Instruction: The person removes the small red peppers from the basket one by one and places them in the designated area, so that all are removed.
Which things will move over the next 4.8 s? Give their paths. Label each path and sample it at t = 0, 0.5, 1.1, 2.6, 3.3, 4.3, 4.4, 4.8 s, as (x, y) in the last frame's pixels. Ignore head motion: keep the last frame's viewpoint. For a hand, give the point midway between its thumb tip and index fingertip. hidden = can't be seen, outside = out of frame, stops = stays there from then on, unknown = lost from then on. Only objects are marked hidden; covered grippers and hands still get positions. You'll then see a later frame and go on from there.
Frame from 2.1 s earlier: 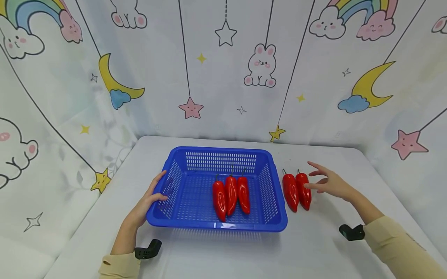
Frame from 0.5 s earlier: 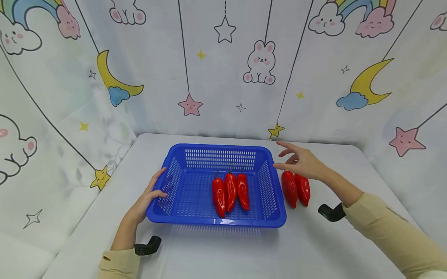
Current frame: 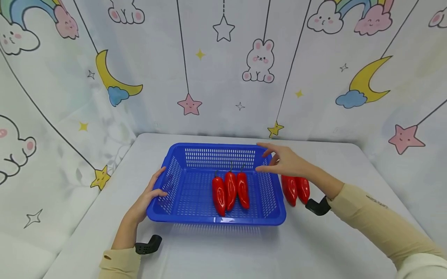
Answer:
right hand: (259, 157) (240, 166) (228, 168) (213, 187) (210, 196) (210, 193) (211, 192) (211, 186)

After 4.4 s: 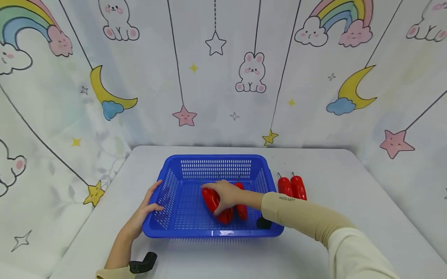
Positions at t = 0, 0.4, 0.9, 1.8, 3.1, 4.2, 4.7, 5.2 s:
red pepper: (213, 203) (213, 198) (219, 189) (242, 182) (286, 177) (310, 178) (316, 184) (315, 188)
right hand: (208, 201) (208, 196) (215, 188) (236, 177) (282, 169) (309, 170) (315, 176) (313, 180)

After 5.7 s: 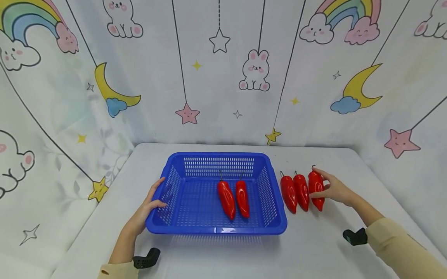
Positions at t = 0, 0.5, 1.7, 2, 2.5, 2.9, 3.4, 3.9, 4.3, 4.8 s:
right hand: (314, 183) (312, 187) (311, 189) (314, 188) (316, 180) (302, 169) (278, 166) (266, 162) (259, 160) (245, 158)

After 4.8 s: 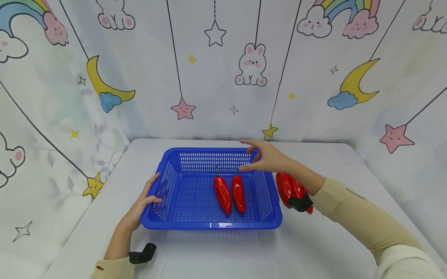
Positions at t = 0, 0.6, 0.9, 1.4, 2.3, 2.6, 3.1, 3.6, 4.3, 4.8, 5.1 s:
red pepper: (223, 195) (223, 195) (223, 195) (223, 195) (223, 195) (224, 195) (224, 196) (221, 197) (221, 194) (217, 184) (216, 183)
right hand: (242, 155) (223, 160) (218, 162) (214, 170) (211, 186) (212, 189) (212, 194) (213, 195) (212, 192) (209, 181) (209, 179)

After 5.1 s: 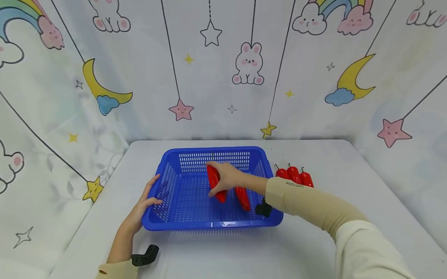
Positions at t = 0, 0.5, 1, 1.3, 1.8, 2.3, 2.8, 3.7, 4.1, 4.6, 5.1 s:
red pepper: (216, 183) (217, 177) (222, 171) (226, 172) (234, 166) (244, 166) (258, 167) (289, 160) (299, 161) (308, 162) (317, 162)
right hand: (208, 179) (209, 174) (214, 168) (218, 169) (226, 164) (236, 162) (250, 161) (285, 155) (294, 155) (303, 155) (313, 156)

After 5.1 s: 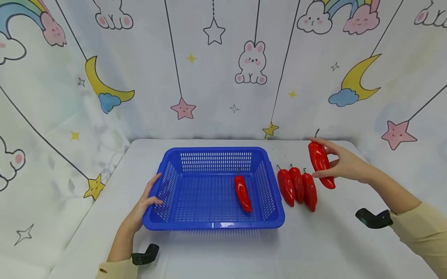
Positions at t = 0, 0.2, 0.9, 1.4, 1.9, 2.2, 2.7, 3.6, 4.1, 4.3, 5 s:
red pepper: (321, 164) (322, 164) (324, 168) (326, 170) (328, 171) (329, 172) (327, 175) (325, 182) (324, 185) (324, 185) (323, 189)
right hand: (316, 158) (318, 158) (321, 162) (323, 164) unknown

